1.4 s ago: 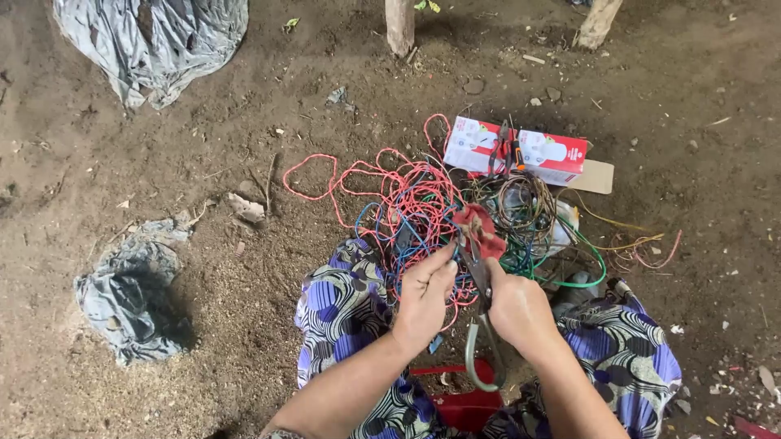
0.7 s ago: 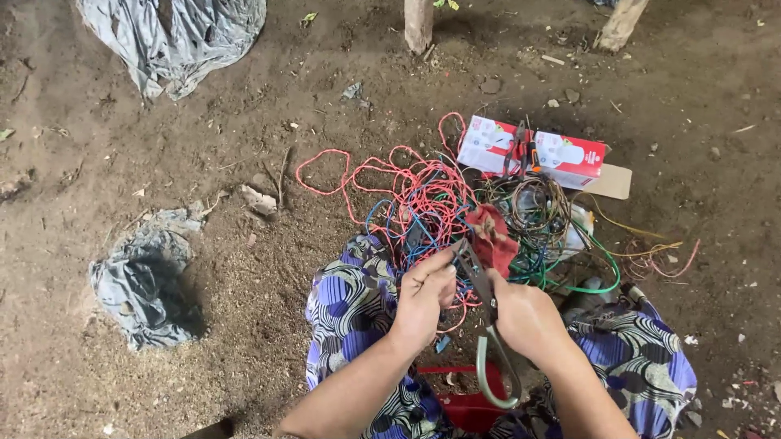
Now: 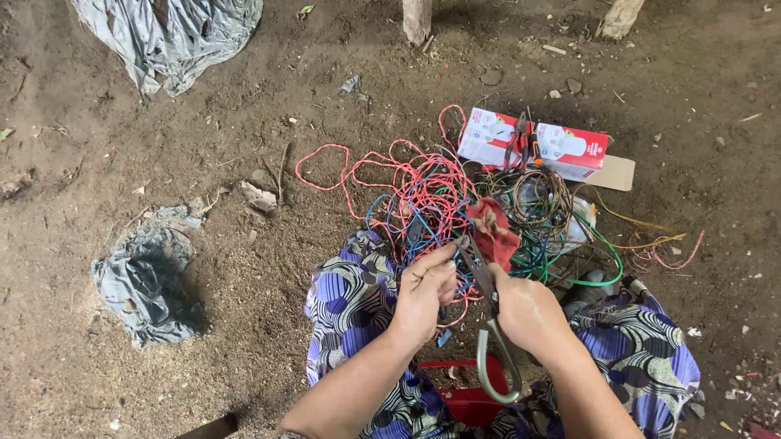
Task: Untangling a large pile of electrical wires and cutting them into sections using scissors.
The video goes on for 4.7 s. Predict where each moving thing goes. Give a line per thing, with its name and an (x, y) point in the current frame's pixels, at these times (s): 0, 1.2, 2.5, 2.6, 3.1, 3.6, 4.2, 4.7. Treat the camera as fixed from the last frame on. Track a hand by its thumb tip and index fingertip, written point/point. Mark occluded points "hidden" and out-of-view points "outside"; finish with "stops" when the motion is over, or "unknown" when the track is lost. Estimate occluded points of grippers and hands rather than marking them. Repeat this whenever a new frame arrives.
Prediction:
blue electrical wire: (459, 245) (459, 254) (453, 258) (455, 255) (461, 265) (454, 254) (465, 291) (450, 260)
left hand: (449, 265)/(458, 242) (447, 281)/(457, 252) (448, 281)/(452, 252) (449, 278)/(453, 250) (455, 291)/(463, 261) (438, 278)/(448, 251) (465, 326)/(477, 324) (437, 285)/(443, 259)
right hand: (508, 299)/(491, 266) (500, 303)/(495, 275) (504, 304)/(484, 265) (500, 303)/(481, 266) (502, 295)/(485, 270) (507, 297)/(490, 272) (506, 255)/(482, 270) (498, 303)/(488, 286)

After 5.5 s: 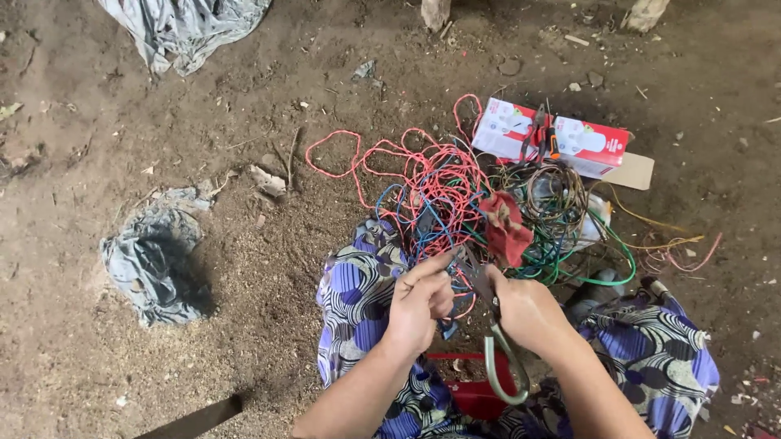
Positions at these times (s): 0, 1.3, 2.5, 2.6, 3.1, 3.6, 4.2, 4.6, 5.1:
large scissors with pale green handles: (489, 301) (597, 276) (598, 287) (597, 289) (607, 269) (529, 264) (521, 271) (523, 275) (523, 268)
blue electrical wire: (454, 254) (547, 233) (563, 237) (562, 235) (555, 235) (515, 209) (510, 222) (506, 233) (513, 232)
left hand: (443, 276)/(450, 252) (531, 235)/(542, 225) (554, 238)/(557, 236) (551, 237)/(554, 234) (548, 235)/(566, 228) (508, 213)/(525, 207) (534, 229)/(526, 215) (538, 238)/(525, 230) (538, 238)/(529, 222)
right hand: (505, 298)/(490, 270) (558, 239)/(556, 225) (587, 242)/(579, 238) (582, 242)/(576, 238) (577, 242)/(560, 243) (549, 269)/(549, 234) (543, 282)/(542, 234) stops

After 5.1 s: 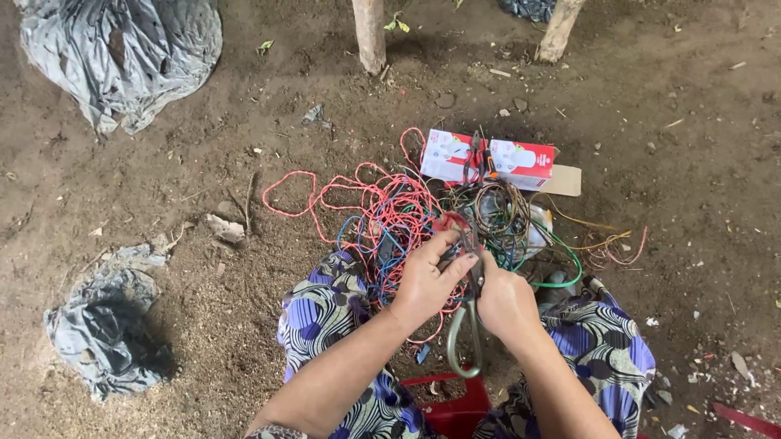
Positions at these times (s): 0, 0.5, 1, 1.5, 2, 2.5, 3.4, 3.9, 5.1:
large scissors with pale green handles: (473, 283) (472, 289) (504, 279) (470, 292) (466, 290) (499, 288) (540, 265) (516, 276) (573, 214)
red cloth: (451, 228) (451, 228) (451, 228) (451, 228) (451, 228) (451, 228) (451, 228) (451, 228) (534, 209)
blue electrical wire: (453, 250) (452, 255) (453, 247) (443, 243) (441, 246) (456, 258) (465, 264) (469, 266) (397, 250)
left hand: (474, 253)/(466, 240) (474, 256)/(465, 250) (466, 250)/(472, 237) (454, 248)/(455, 234) (459, 241)/(454, 238) (454, 259)/(463, 257) (461, 269)/(462, 267) (460, 269)/(463, 268) (380, 254)/(383, 249)
right hand: (489, 292)/(485, 253) (489, 299)/(481, 255) (488, 270)/(496, 260) (489, 304)/(477, 254) (487, 299)/(477, 246) (472, 262)/(469, 237) (507, 245)/(501, 255) (479, 267)/(474, 261) (569, 216)/(569, 211)

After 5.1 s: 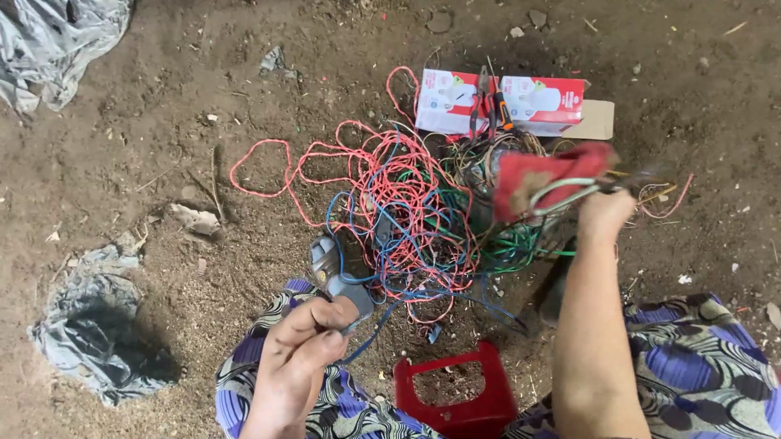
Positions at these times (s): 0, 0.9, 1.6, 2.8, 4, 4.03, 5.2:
large scissors with pale green handles: (598, 185) (569, 345) (524, 421) (537, 427) outside outside outside
red cloth: (547, 178) (576, 230) stops
blue electrical wire: (361, 329) (423, 306) (469, 362) (450, 402) (446, 419) (447, 419) (455, 437)
left hand: (337, 342)/(341, 330) (416, 319)/(425, 305) (454, 345)/(456, 348) (438, 383)/(438, 399) (431, 404)/(430, 411) (432, 404)/(431, 410) outside
right hand: (593, 189)/(593, 182) (503, 334)/(476, 291) (479, 387)/(487, 389) (471, 409)/(464, 397) outside outside (470, 425)/(470, 421)

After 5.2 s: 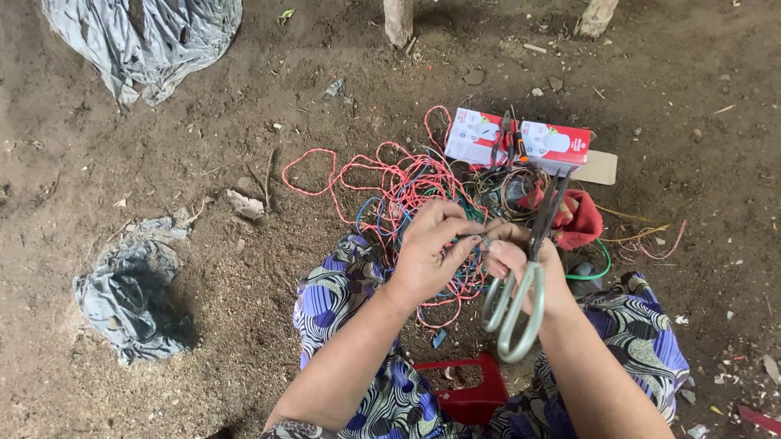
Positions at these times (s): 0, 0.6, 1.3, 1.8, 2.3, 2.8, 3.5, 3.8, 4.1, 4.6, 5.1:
large scissors with pale green handles: (532, 256) (521, 269) (512, 268) (512, 269) (519, 267) (535, 253) (534, 253) (535, 255) (540, 257) (538, 256) (532, 269)
blue electrical wire: (482, 241) (479, 246) (480, 245) (479, 241) (479, 244) (482, 239) (484, 240) (485, 244) (487, 249) (482, 250) (479, 258)
left hand: (475, 234)/(481, 228) (482, 255)/(482, 235) (477, 242)/(482, 235) (468, 233)/(479, 237) (469, 238)/(474, 226) (466, 240)/(475, 233) (475, 236)/(476, 239) (473, 240)/(480, 246) (474, 244)/(485, 251) (470, 246)/(476, 260) (466, 256)/(471, 261)

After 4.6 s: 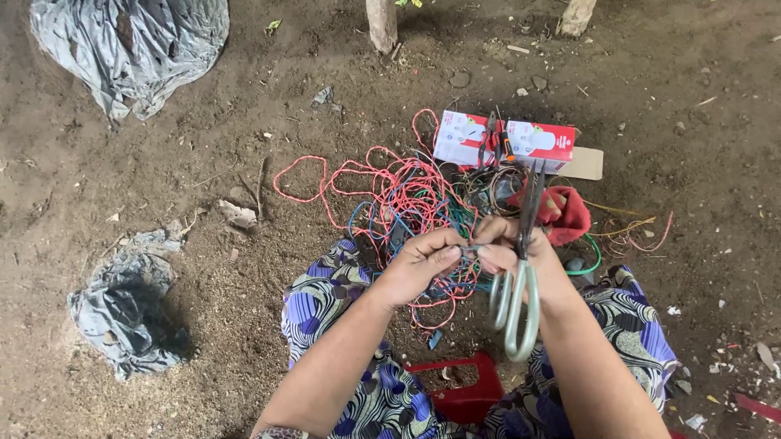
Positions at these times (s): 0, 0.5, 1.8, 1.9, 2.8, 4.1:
large scissors with pale green handles: (522, 254) (518, 267) (527, 250) (562, 232) (517, 251) (527, 251)
left hand: (457, 246)/(463, 260) (453, 256)/(459, 261) (464, 244)/(469, 247) (449, 239)/(454, 244) (458, 235)/(461, 244) (455, 241)/(461, 245)
right hand: (482, 249)/(481, 248) (478, 258)/(477, 256) (488, 230)/(489, 230) (520, 213)/(525, 214) (479, 239)/(479, 234) (488, 241)/(479, 235)

